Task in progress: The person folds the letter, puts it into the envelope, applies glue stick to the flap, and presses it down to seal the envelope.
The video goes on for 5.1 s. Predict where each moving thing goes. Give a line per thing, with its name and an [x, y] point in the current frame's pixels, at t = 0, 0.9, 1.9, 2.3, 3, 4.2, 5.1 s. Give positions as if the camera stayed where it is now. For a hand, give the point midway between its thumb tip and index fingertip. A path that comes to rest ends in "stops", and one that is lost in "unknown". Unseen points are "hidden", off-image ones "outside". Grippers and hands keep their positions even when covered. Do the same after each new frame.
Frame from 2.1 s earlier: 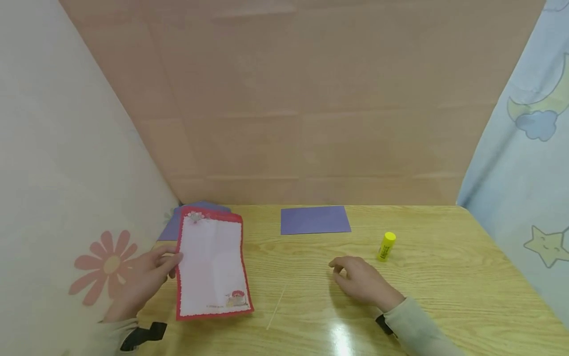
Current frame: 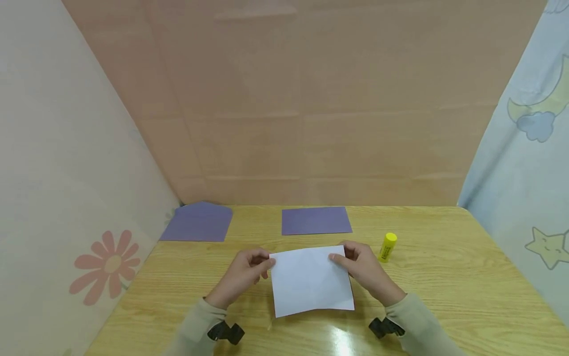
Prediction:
white letter paper with red border: [311, 281] [304, 284] [313, 292] [317, 297] [314, 299] [297, 287] [310, 289]
left hand: [279, 264] [292, 264] [298, 271] [304, 277] [305, 275] [290, 264] [267, 251]
right hand: [336, 261] [321, 262] [319, 266] [318, 269] [315, 280] [321, 281] [321, 281]

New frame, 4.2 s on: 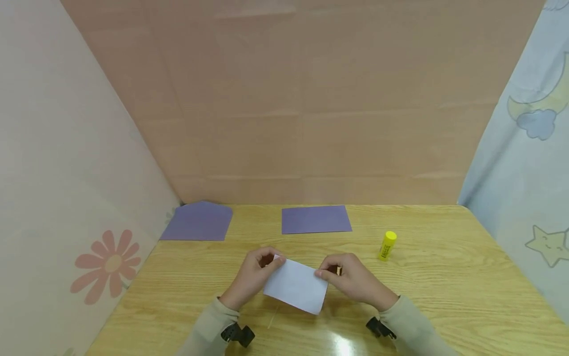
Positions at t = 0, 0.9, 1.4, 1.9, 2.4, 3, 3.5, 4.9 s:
white letter paper with red border: [296, 286] [309, 288] [312, 291] [312, 292] [312, 293] [313, 291] [314, 289] [319, 254]
purple envelope with pointed flap: [199, 222] [199, 222] [199, 222] [197, 223] [200, 223] [220, 248] [249, 267] [310, 289]
left hand: [289, 263] [266, 250] [216, 234] [214, 243] [219, 246] [244, 278] [275, 306] [287, 291]
right hand: [321, 280] [320, 280] [323, 283] [322, 284] [322, 286] [324, 284] [327, 281] [338, 258]

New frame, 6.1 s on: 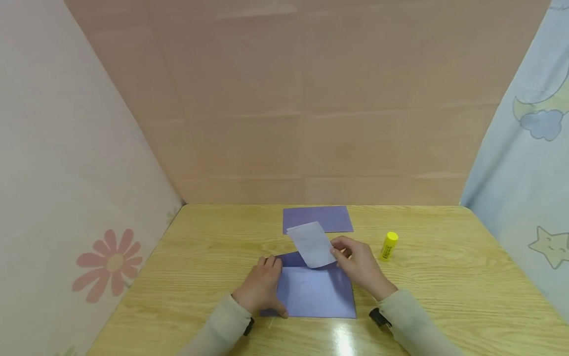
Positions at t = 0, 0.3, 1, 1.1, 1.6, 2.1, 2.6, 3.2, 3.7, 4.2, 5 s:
white letter paper with red border: [312, 244] [312, 245] [312, 247] [311, 249] [309, 260] [315, 262] [312, 268] [313, 260] [320, 235] [316, 236] hidden
purple envelope with pointed flap: [310, 287] [312, 288] [314, 289] [313, 289] [314, 291] [315, 291] [315, 291] [314, 283] [309, 252] [313, 264] [313, 267]
left hand: [288, 299] [289, 301] [293, 300] [293, 299] [294, 298] [296, 299] [296, 299] [290, 274] [293, 264] [297, 269] [294, 279]
right hand: [335, 252] [335, 251] [334, 251] [333, 252] [332, 260] [336, 258] [329, 268] [328, 270] [335, 251] [329, 262] [326, 261]

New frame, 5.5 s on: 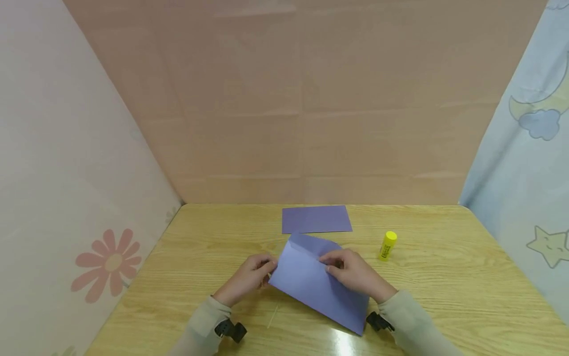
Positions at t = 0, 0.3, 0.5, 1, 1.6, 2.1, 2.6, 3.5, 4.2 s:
purple envelope with pointed flap: [320, 281] [320, 273] [319, 274] [315, 273] [316, 272] [320, 268] [319, 264] stops
yellow glue stick: [387, 247] [387, 247] [387, 247] [387, 247] [387, 247] [387, 247] [387, 247] [381, 247] [324, 270]
yellow glue stick cap: [390, 236] [390, 236] [390, 236] [390, 236] [390, 236] [390, 236] [390, 236] [384, 235] [318, 252]
left hand: [282, 272] [282, 286] [280, 289] [279, 290] [294, 301] [295, 296] [295, 292] [296, 284] [314, 258]
right hand: [327, 268] [325, 269] [327, 271] [333, 283] [339, 271] [368, 238] [397, 237] [385, 248] [324, 274]

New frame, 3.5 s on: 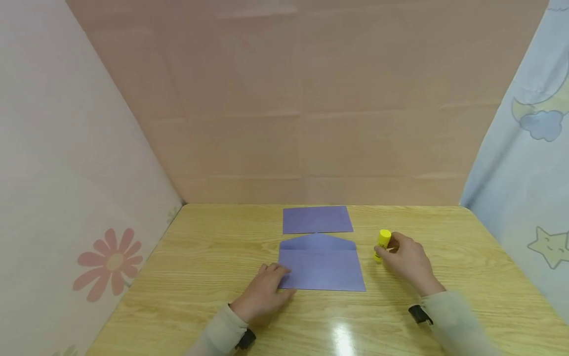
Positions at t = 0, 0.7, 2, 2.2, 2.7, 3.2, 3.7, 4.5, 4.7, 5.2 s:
yellow glue stick: [381, 247] [325, 270] [307, 280] [308, 278] [313, 275] [315, 270] [311, 271] [301, 272] stops
yellow glue stick cap: [385, 235] [319, 251] [297, 262] [295, 261] [280, 258] [253, 263] stops
left hand: [297, 284] [315, 258] [307, 262] [304, 262] [288, 259] [259, 267] [290, 267] [304, 267] stops
right hand: [386, 249] [324, 274] [307, 286] [309, 286] [314, 282] [313, 273] [309, 273] [304, 284] stops

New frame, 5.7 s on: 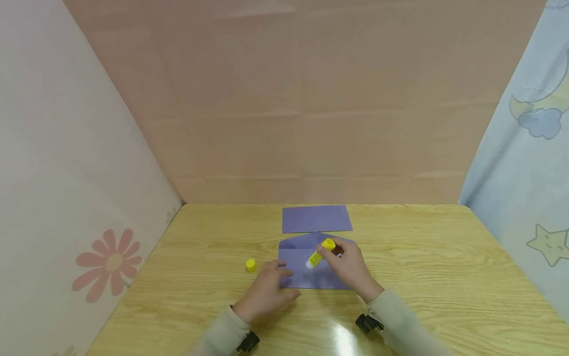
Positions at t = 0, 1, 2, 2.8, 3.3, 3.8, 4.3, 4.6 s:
yellow glue stick: [320, 254] [286, 246] [288, 248] [318, 249] [319, 249] [329, 249] [350, 244] [348, 244]
left hand: [301, 288] [307, 303] stops
right hand: [322, 252] [285, 249] [287, 252] [319, 254] [321, 254] [331, 253] [352, 250] [350, 249]

